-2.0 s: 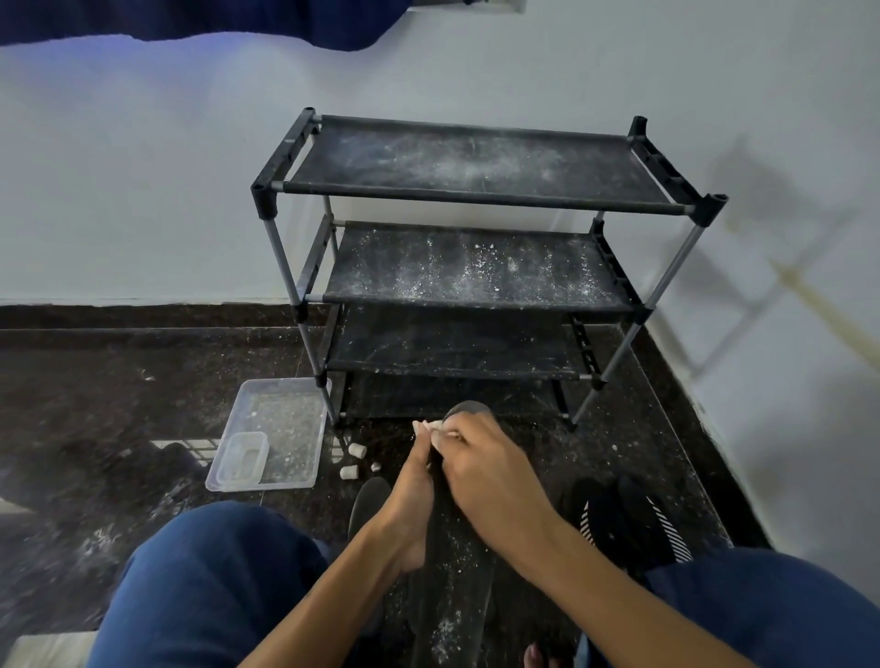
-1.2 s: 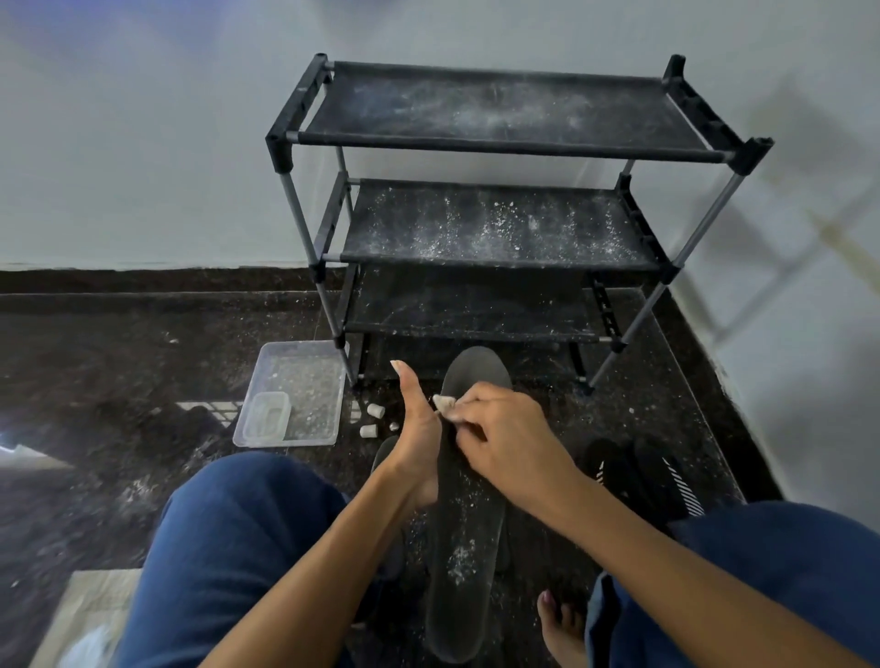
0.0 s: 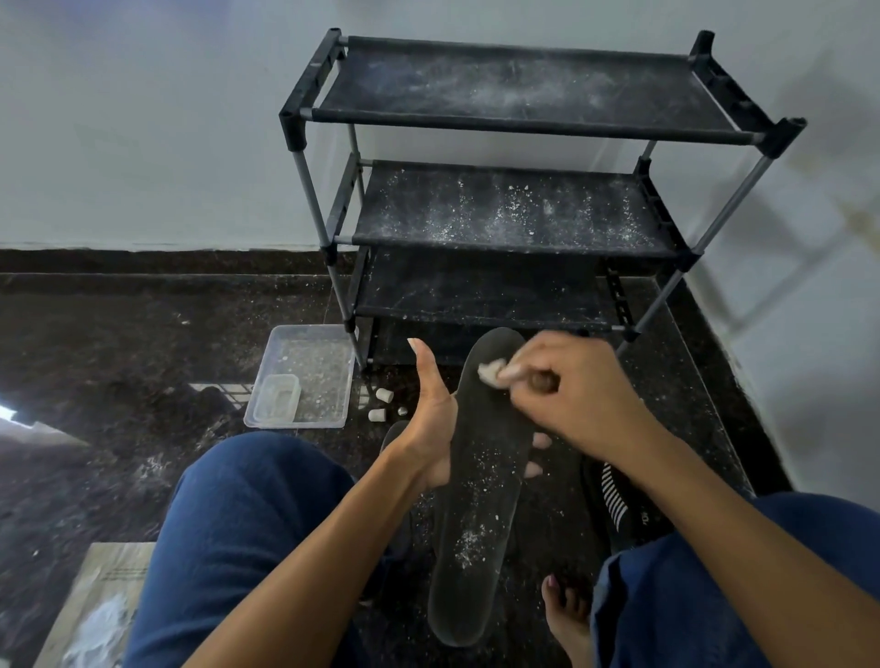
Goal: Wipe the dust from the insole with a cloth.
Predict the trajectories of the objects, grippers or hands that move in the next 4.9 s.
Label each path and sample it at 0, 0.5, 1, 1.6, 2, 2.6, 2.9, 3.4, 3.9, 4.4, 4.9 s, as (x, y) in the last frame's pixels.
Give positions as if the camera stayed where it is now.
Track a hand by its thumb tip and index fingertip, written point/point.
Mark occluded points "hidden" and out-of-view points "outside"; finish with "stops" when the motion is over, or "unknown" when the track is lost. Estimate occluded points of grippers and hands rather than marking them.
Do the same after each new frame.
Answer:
dark grey insole: (483, 485) (487, 489) (485, 488) (484, 490) (491, 485) (489, 484) (488, 515) (487, 510) (490, 483) (490, 481) (491, 476)
small beige cloth: (494, 372) (514, 353) (501, 382) (479, 389) (484, 365) (488, 370) (476, 488) (479, 471) (478, 415) (491, 371) (516, 332)
right hand: (512, 387)/(499, 380) (531, 368)/(516, 361) (513, 376)/(507, 374) (488, 400)/(477, 390) (492, 380)/(482, 365) (496, 387)/(484, 376) (469, 485)/(457, 481) (484, 471)/(470, 467) (484, 422)/(477, 417) (506, 385)/(494, 378) (533, 343)/(522, 339)

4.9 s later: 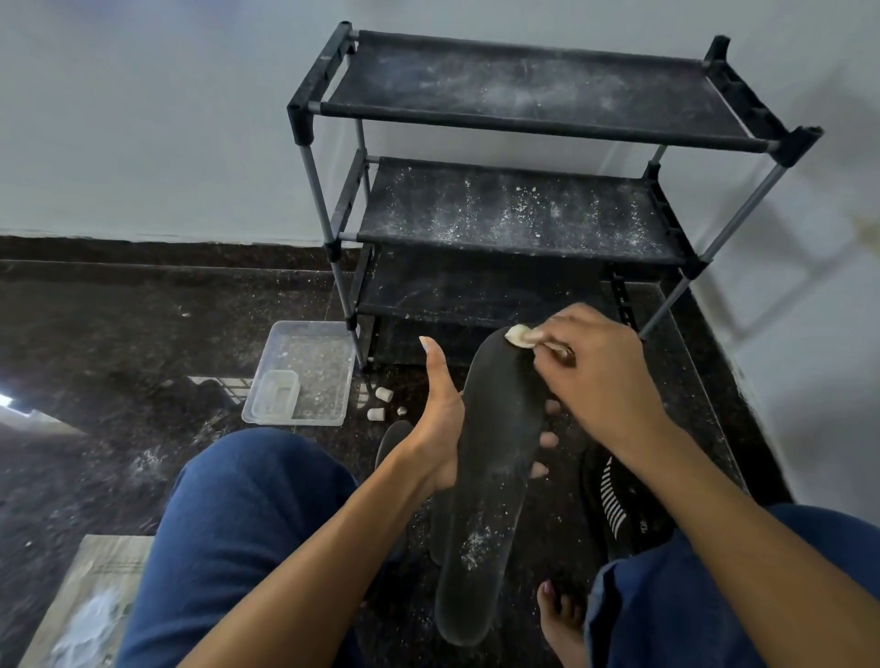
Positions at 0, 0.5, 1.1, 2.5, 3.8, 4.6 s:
dark grey insole: (492, 482) (492, 490) (488, 475) (502, 448) (508, 452) (513, 452)
small beige cloth: (521, 336) (527, 355) (491, 382) (491, 377) (536, 344) (620, 311)
left hand: (429, 335)/(552, 378) (440, 342)/(559, 388) (472, 353)/(535, 395) (470, 352)/(550, 405) (476, 361)/(564, 421) (491, 364)/(576, 422)
right hand: (539, 348)/(528, 343) (539, 360)/(528, 355) (505, 395)/(495, 389) (502, 395)/(496, 387) (542, 358)/(540, 356) (627, 316)/(621, 307)

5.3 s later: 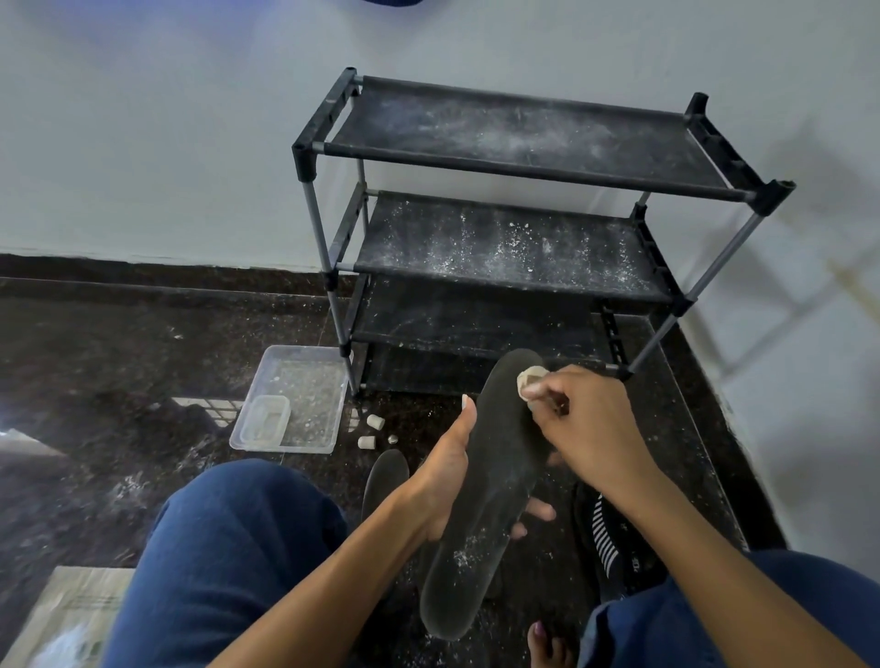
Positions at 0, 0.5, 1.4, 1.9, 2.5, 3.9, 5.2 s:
dark grey insole: (492, 493) (488, 472) (479, 415) (492, 433) (499, 428) (442, 504) (454, 462)
small beige cloth: (532, 381) (510, 398) (474, 438) (505, 408) (490, 462) outside (469, 573)
left hand: (472, 397)/(554, 443) (456, 389)/(532, 427) (446, 379)/(510, 415) (459, 384)/(535, 418) (468, 388)/(535, 431) (390, 452)/(491, 473) (401, 426)/(506, 459)
right hand: (533, 396)/(522, 385) (514, 418)/(504, 412) (487, 459)/(475, 453) (513, 420)/(503, 410) (496, 474)/(482, 469) outside (470, 590)/(464, 580)

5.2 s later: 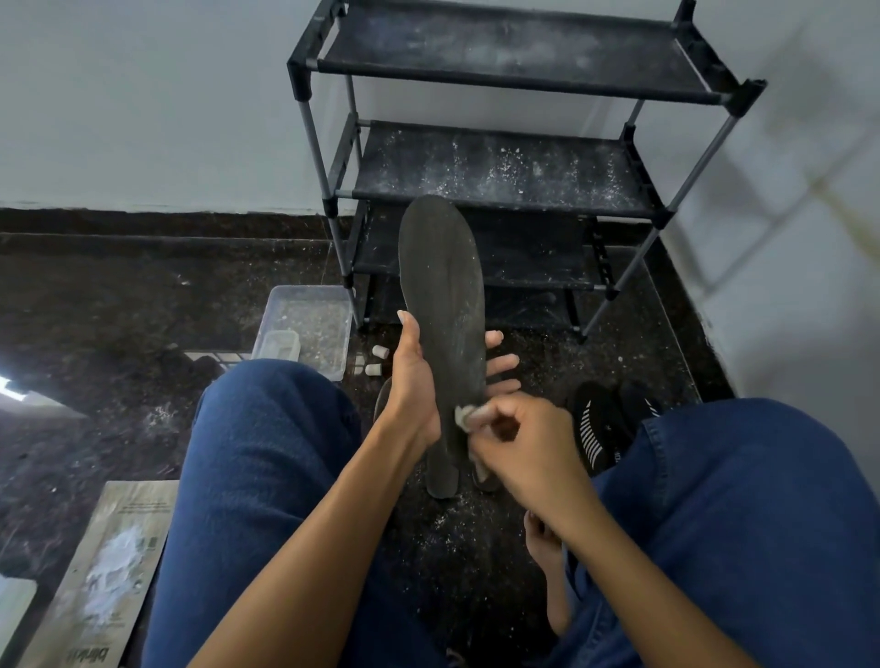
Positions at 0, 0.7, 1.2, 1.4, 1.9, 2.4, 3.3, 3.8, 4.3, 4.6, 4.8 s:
dark grey insole: (452, 337) (459, 354) (487, 359) (498, 376) (492, 356) (512, 395) (518, 404) (472, 362) (442, 350) (484, 367) (504, 382)
small beige cloth: (467, 419) (465, 432) (476, 381) (521, 318) (479, 382) (596, 293) (606, 317) (463, 407) (531, 466) (501, 414) (519, 428)
left hand: (406, 312)/(496, 331) (413, 319)/(501, 341) (454, 330)/(519, 364) (463, 336)/(542, 370) (464, 331)/(529, 378) (482, 347)/(558, 392) (471, 342)/(559, 379) (442, 330)/(500, 364) (398, 319)/(464, 325) (450, 331)/(503, 347) (485, 364)/(506, 385)
right hand: (469, 431)/(464, 423) (465, 441)/(464, 444) (480, 396)/(478, 397) (522, 330)/(520, 328) (481, 392)/(476, 383) (595, 304)/(592, 292) (616, 325)/(612, 314) (465, 412)/(454, 402) (517, 467)/(500, 449) (498, 414)/(484, 399) (515, 427)/(513, 420)

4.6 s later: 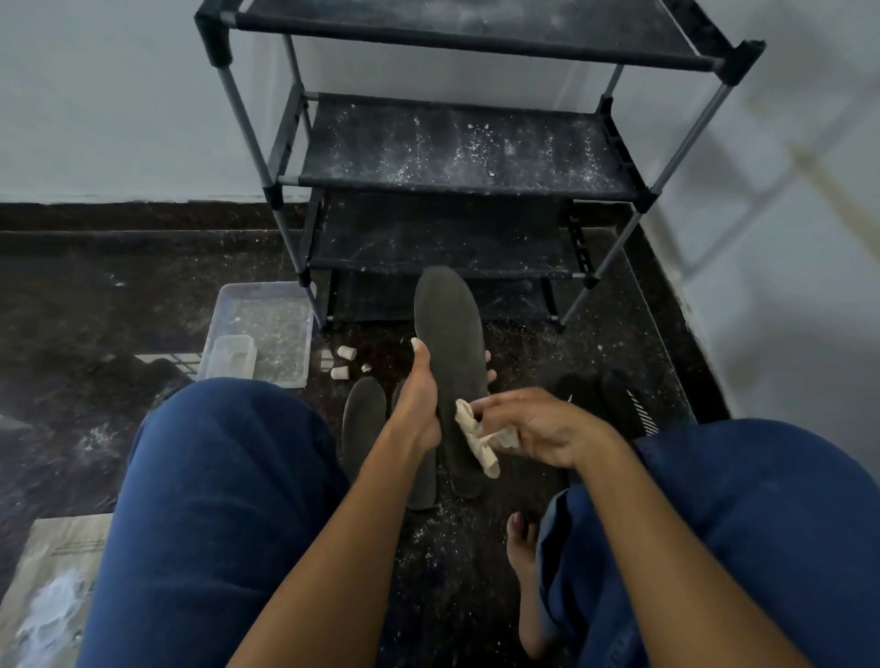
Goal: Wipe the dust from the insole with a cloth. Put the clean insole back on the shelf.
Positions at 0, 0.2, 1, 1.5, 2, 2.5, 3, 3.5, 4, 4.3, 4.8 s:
dark grey insole: (458, 375) (481, 387) (503, 414) stops
small beige cloth: (478, 438) (500, 445) (508, 457) (508, 460) (377, 297) (232, 324) (235, 354) (234, 360) stops
dark grey insole: (422, 479) (422, 479) (422, 479) (422, 479) (422, 479) (422, 479) (422, 479) (422, 479) (422, 479) (402, 400) (405, 406)
left hand: (417, 339)/(479, 353) (460, 371)/(483, 390) (491, 450)/(509, 456) (481, 456)/(487, 460) (359, 292)/(361, 298) (219, 332)/(220, 334) (241, 360)/(233, 369) (328, 312)/(319, 321) (359, 436)/(337, 445) (362, 444)/(327, 442) (358, 430)/(356, 426)
right hand: (476, 436)/(458, 419) (494, 441)/(493, 433) (501, 447)/(504, 450) (501, 448)/(507, 454) (367, 303)/(369, 299) (249, 329)/(249, 317) (297, 379)/(295, 375) (394, 359)/(390, 364) (417, 437)/(429, 438) (410, 440)/(441, 433) (424, 428)/(430, 428)

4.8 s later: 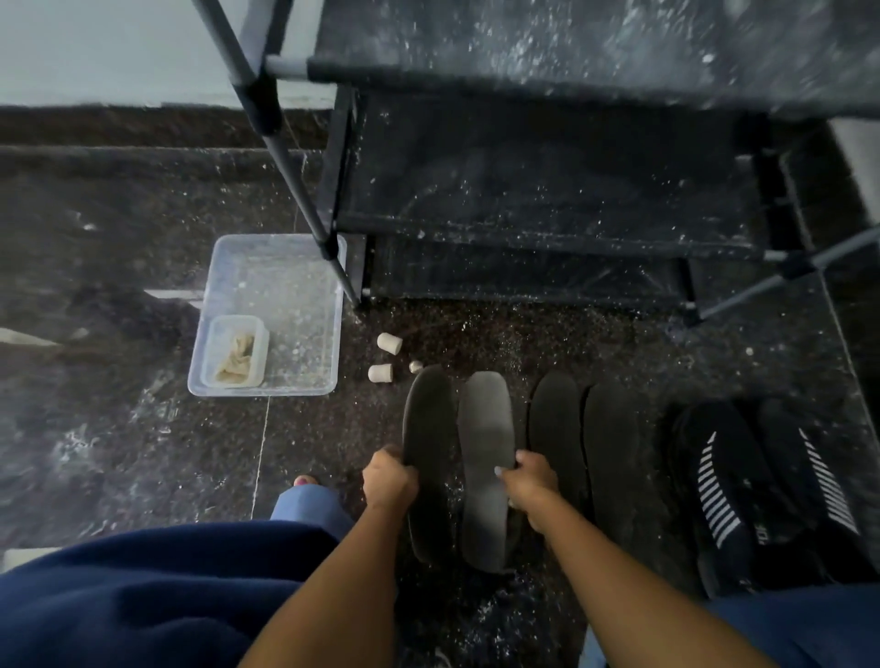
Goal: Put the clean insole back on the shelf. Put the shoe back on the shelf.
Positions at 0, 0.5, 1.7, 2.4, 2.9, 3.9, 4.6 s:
dark grey insole: (612, 468) (612, 468) (612, 468) (616, 468) (612, 471) outside outside
dark grey insole: (430, 466) (482, 309) outside stops
dark grey insole: (485, 468) (643, 284) (582, 3) stops
dark grey insole: (557, 443) (557, 443) (557, 443) (557, 443) (563, 462) (761, 14) outside
left hand: (407, 468)/(403, 455) (444, 326)/(456, 320) outside (550, 479)/(519, 475) (543, 472)/(538, 466) (728, 17)/(742, 22) outside
right hand: (498, 466)/(503, 461) (669, 293)/(648, 270) outside (604, 474)/(638, 471) (632, 483)/(632, 469) outside outside

